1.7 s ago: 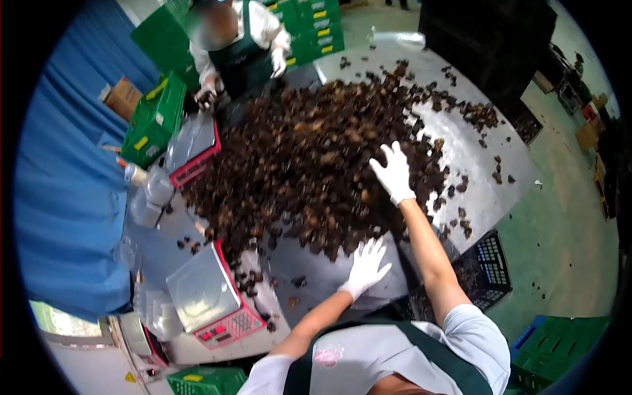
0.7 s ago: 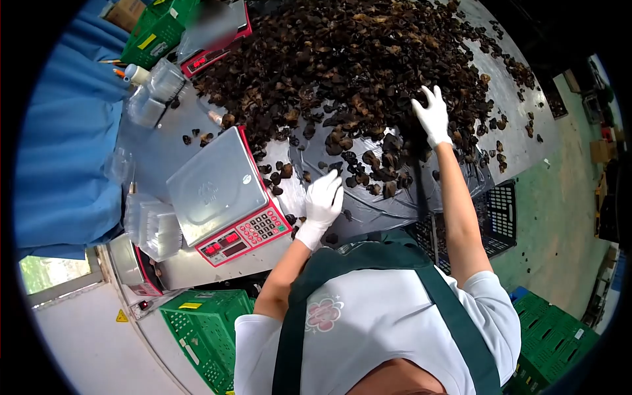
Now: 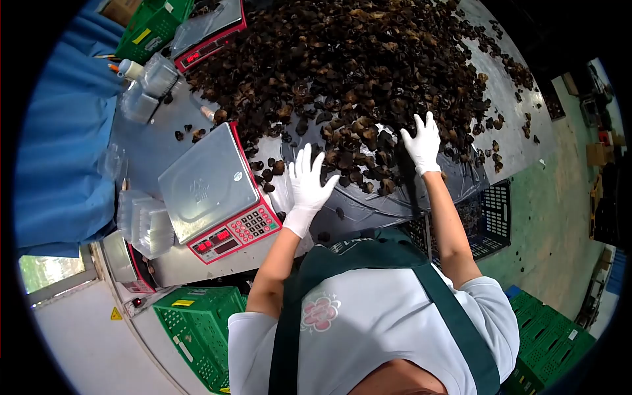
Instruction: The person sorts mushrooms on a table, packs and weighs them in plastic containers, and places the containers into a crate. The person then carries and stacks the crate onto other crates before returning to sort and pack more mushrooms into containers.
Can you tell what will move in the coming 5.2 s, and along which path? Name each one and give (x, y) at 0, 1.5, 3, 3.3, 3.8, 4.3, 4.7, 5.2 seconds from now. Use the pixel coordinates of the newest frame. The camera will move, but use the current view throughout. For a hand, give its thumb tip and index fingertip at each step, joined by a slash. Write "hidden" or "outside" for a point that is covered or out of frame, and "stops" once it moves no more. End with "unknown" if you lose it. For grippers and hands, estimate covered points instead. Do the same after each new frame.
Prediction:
clear plastic clamshell container: hidden (148, 219) (205, 192) stops
single dark mushroom: hidden hidden hidden hidden (306, 184) (326, 186) (329, 187) (331, 188)
left hand: (336, 178)/(321, 154) (149, 249)/(144, 246) (251, 219)/(239, 210) (307, 192)/(299, 183) (308, 181)/(306, 178) (319, 188)/(320, 180) (323, 192)/(325, 183) (324, 194)/(326, 184)
right hand: (399, 133)/(410, 117) (412, 140)/(413, 131) (360, 196)/(358, 186) (387, 186)/(385, 176) (356, 186)/(355, 176) (326, 196)/(326, 180) (329, 198)/(329, 182) (331, 199)/(331, 183)

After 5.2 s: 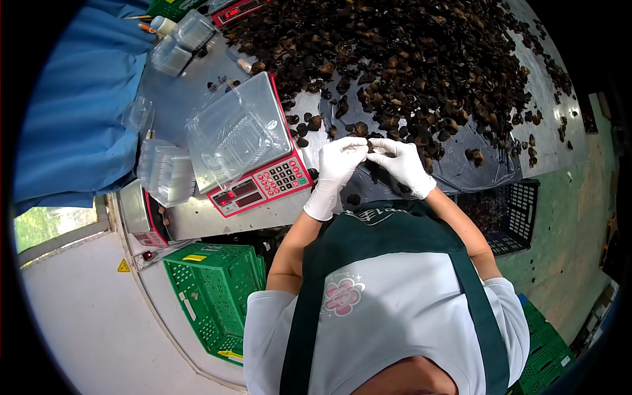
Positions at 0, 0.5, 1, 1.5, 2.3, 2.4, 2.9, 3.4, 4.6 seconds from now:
single dark mushroom: (370, 146) (369, 149) (392, 135) hidden hidden hidden hidden hidden hidden
handful of dark mushrooms: hidden hidden hidden hidden (392, 157) (393, 158) (395, 159) (402, 150) (236, 143)
left hand: (363, 151)/(365, 142) (364, 153)/(365, 143) (353, 150)/(353, 142) (367, 192)/(368, 166) (356, 198)/(356, 194) (362, 185)/(360, 180) (398, 198)/(407, 162) (406, 168)/(416, 152) (304, 143)/(292, 127)
right hand: (369, 157)/(371, 141) (370, 159)/(372, 143) (395, 143)/(396, 132) (396, 180)/(396, 156) (411, 184)/(428, 151) (406, 186)/(422, 152) (413, 184)/(427, 156) (427, 171)/(436, 151) (371, 161)/(370, 141)

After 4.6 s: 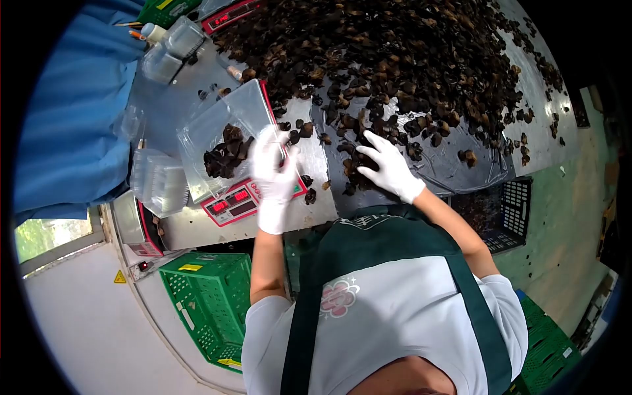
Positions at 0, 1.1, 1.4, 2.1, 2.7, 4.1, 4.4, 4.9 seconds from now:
handful of dark mushrooms: hidden (380, 148) (391, 141) (312, 113) (232, 141) hidden hidden hidden
handful of dark mushrooms: hidden hidden hidden hidden hidden (317, 141) (210, 157) (205, 163)
left hand: (297, 151)/(284, 135) (392, 177)/(390, 134) (404, 167)/(407, 137) (321, 113)/(309, 104) (258, 113)/(233, 105) (302, 126)/(307, 118) (215, 149)/(209, 140) (185, 168)/(177, 159)
right hand: (364, 166)/(363, 146) (406, 161)/(410, 143) (411, 157)/(416, 138) (410, 158)/(414, 141) (376, 136)/(378, 121) (369, 125)/(365, 102) (366, 132)/(362, 113) (347, 134)/(342, 119)

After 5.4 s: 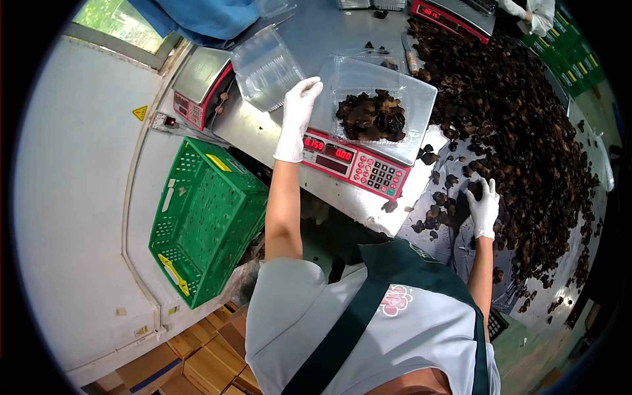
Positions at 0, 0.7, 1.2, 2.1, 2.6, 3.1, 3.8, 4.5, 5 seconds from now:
clear plastic clamshell container: (369, 102) (369, 102) (369, 102) (369, 102) (390, 107) (396, 121) (406, 130) (422, 242) (372, 235)
left hand: (322, 85)/(318, 80) (359, 94)/(354, 79) (359, 94)/(355, 82) (349, 75)/(345, 68) (348, 64)/(349, 60) (352, 136)/(346, 118) (363, 159)/(361, 147) (373, 204)/(369, 206) (330, 198)/(315, 203)
right hand: (470, 194)/(482, 178) (477, 179)/(483, 172) (470, 154)/(469, 139) (453, 116)/(450, 101) (419, 135)/(431, 104) (441, 134)/(445, 120) (442, 164)/(444, 163) (470, 216)/(477, 222) (429, 207)/(434, 213)

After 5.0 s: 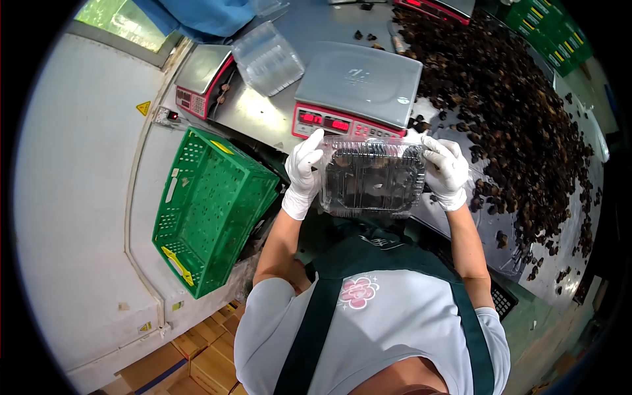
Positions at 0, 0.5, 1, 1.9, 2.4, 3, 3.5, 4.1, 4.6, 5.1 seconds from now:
clear plastic clamshell container: (372, 178) (249, 143) (230, 162) hidden hidden hidden hidden hidden hidden hidden
clear plastic clamshell container: hidden (268, 62) (268, 62) (269, 58) (241, 30) (358, 78) stops
left hand: (330, 151)/(318, 150) (207, 156)/(223, 139) (205, 157)/(206, 165) (270, 72)/(273, 68) (258, 49)/(251, 48) (406, 149)/(410, 126) (461, 206)/(473, 170) (496, 142)/(497, 116) (468, 202)/(477, 183) (453, 215)/(468, 178)
right hand: (422, 151)/(427, 152) (277, 165)/(275, 148) (306, 132)/(307, 126) (395, 156)/(399, 155) (464, 213)/(463, 211) (494, 191)/(505, 193) (474, 214)/(504, 199) (510, 157)/(520, 151) (475, 205)/(487, 193) (470, 228)/(498, 209)

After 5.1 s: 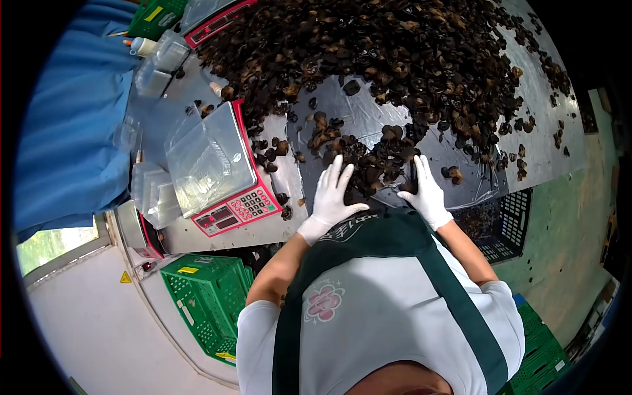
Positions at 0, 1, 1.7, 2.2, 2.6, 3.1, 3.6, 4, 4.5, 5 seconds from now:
handful of dark mushrooms: hidden (384, 155) (321, 133) (206, 170) (207, 165) (207, 165) (207, 165) (207, 165) (207, 165) hidden
handful of dark mushrooms: hidden hidden hidden hidden hidden (365, 152) (375, 146) (333, 121) (197, 164) (199, 169)
left hand: (366, 206)/(350, 163) (395, 183)/(406, 147) (324, 129)/(322, 119) (201, 162)/(187, 159) (314, 157)/(287, 126) (386, 182)/(381, 134) (391, 160)/(393, 137) (346, 119)/(342, 121) (200, 155)/(191, 148) (280, 142)/(263, 123)
right hand: (402, 196)/(417, 155) (397, 177)/(405, 147) (418, 176)/(437, 146) (390, 153)/(398, 119) (397, 134)/(401, 104) (403, 164)/(407, 138) (414, 156)/(412, 134) (400, 143)/(401, 124) (363, 113)/(363, 109) (499, 173)/(500, 171)

